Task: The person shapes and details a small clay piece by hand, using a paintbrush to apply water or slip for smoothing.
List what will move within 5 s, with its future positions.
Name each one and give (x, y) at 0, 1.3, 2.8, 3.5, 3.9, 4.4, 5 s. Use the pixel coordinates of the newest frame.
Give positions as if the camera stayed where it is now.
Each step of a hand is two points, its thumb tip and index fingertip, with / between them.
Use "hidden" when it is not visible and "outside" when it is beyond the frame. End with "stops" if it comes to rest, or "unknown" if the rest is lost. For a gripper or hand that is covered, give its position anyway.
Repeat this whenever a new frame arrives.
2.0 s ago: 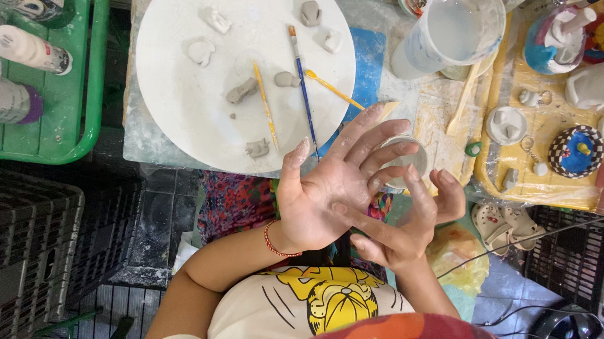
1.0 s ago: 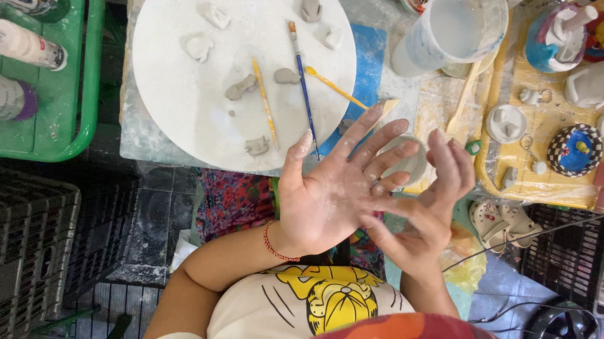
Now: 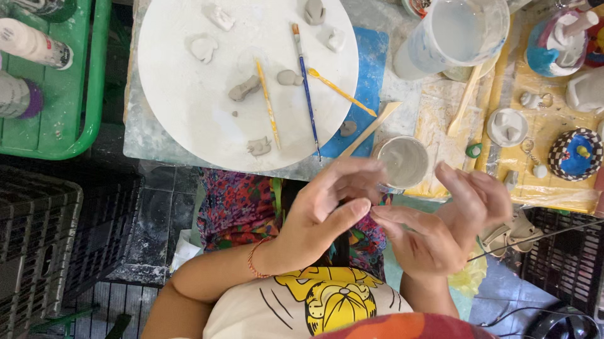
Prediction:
small grey clay figure: (259, 146) (259, 146) (259, 146) (297, 191) (308, 195) (313, 197) (315, 196)
tiny sliver of clay: (371, 212) (365, 211) (342, 211) (318, 206) (324, 204) stops
left hand: (365, 206)/(375, 169) (354, 216)/(359, 210) (272, 177)/(233, 151) (302, 204)/(276, 181) (309, 208)/(287, 185) (312, 211)/(293, 189) (313, 209)/(294, 191)
right hand: (363, 216)/(382, 213) (364, 214)/(377, 213) (341, 211)/(353, 206) (319, 210)/(326, 199) (324, 205)/(334, 198) stops

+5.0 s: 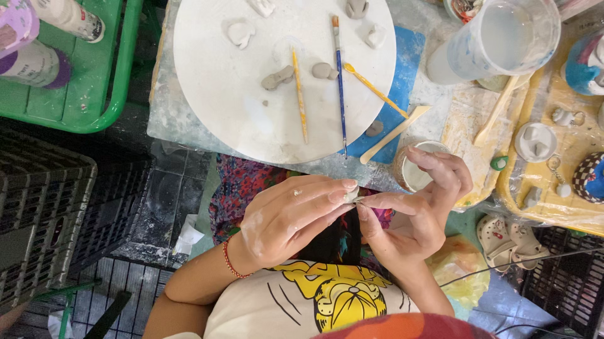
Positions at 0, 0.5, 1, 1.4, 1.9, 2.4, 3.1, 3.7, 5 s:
small grey clay figure: (350, 195) (347, 192) (344, 194) (347, 193) (346, 192) (348, 192) (349, 191) (354, 192) (365, 198)
left hand: (346, 208)/(337, 189) (346, 203)/(338, 177) (344, 209)/(335, 175) (346, 208)/(343, 178) (344, 206)/(337, 172) (344, 207)/(335, 177) (348, 204)/(341, 176) (354, 208)/(344, 173) (353, 208)/(352, 194)
right hand: (356, 201)/(370, 198) (357, 198)/(377, 190) (350, 206)/(363, 194) (353, 198)/(363, 196) (363, 203)/(374, 194) (364, 199)/(365, 173) (375, 201)/(370, 180) (384, 202)/(370, 171) (377, 202)/(380, 188)

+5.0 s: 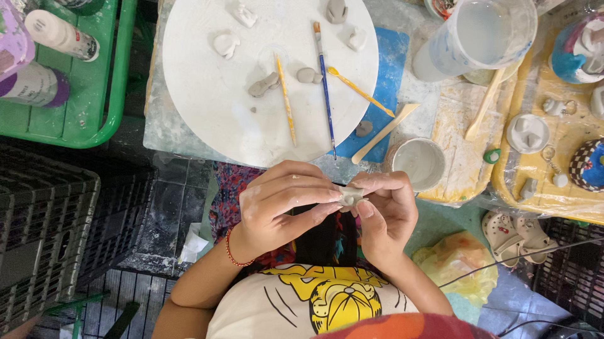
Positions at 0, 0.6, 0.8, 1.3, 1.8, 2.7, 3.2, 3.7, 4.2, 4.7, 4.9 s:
small grey clay figure: (350, 196) (350, 195) (350, 193) (347, 189) (344, 185) (284, 151) (261, 138) (247, 141) (247, 155) (278, 155) (279, 152)
left hand: (337, 206)/(333, 192) (334, 202)/(334, 169) (338, 199)/(338, 175) (335, 196)/(335, 176) (334, 194)/(329, 176) (282, 163)/(271, 148) (261, 147)/(251, 136) (251, 154)/(229, 132) (258, 158)/(247, 140) (281, 165)/(272, 148) (276, 163)/(270, 144)
right hand: (363, 200)/(366, 186) (363, 201)/(370, 185) (362, 200)/(369, 185) (360, 196)/(368, 182) (356, 191)/(362, 176) (342, 181)/(350, 159) (342, 179)/(351, 157) (336, 179)/(345, 155) (320, 172)/(320, 158) (312, 162)/(309, 146) (300, 161)/(297, 144)

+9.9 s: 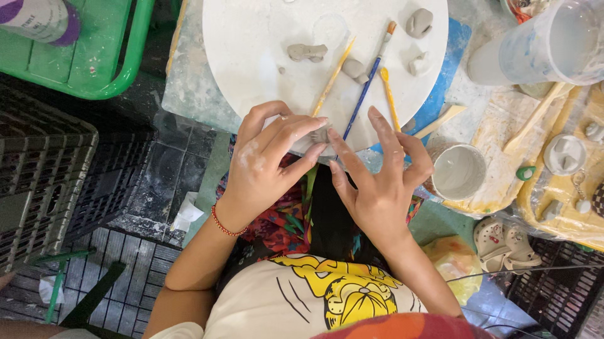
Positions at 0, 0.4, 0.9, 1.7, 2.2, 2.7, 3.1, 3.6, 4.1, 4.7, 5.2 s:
small grey clay figure: (320, 135) (322, 134) (323, 134) (330, 152) (322, 140) stops
left hand: (320, 144)/(320, 116) (319, 146)/(318, 115) (320, 147)/(317, 117) (325, 162)/(323, 141) (302, 153)/(300, 131) (300, 143)/(297, 132) (302, 144)/(296, 135) (303, 146)/(298, 136) (303, 144)/(302, 135) (302, 145)/(302, 135) (293, 140)/(301, 126)
right hand: (337, 159)/(335, 136) (341, 162)/(343, 138) (346, 161)/(349, 136) (332, 169)/(342, 135) (324, 155)/(330, 130) stops

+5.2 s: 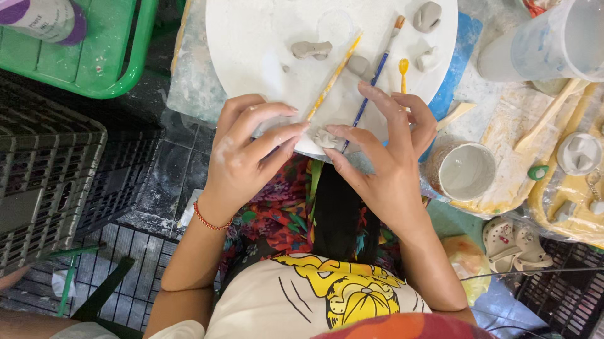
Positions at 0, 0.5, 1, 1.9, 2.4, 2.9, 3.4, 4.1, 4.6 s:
small grey clay figure: (325, 138) (323, 138) (323, 139) (323, 138) (328, 141) (333, 145) (351, 176) (311, 142) (354, 168)
blue-handled paintbrush: (372, 86) (372, 86) (372, 86) (372, 86) (372, 86) (372, 86) (372, 86) (379, 76) (392, 113)
left hand: (296, 138)/(303, 123) (301, 144)/(306, 130) (303, 144)/(307, 132) (305, 141)/(311, 123) (303, 156)/(317, 134) (322, 174)/(307, 121) (342, 192)/(353, 156) (304, 156)/(300, 93) (345, 175)/(341, 128)
right hand: (327, 154)/(334, 130) (328, 156)/(333, 131) (329, 154)/(334, 130) (328, 155)/(335, 131) (328, 153)/(334, 130) (332, 162)/(343, 135) (349, 194)/(385, 155) (376, 171)/(364, 149) (407, 211)/(397, 186)

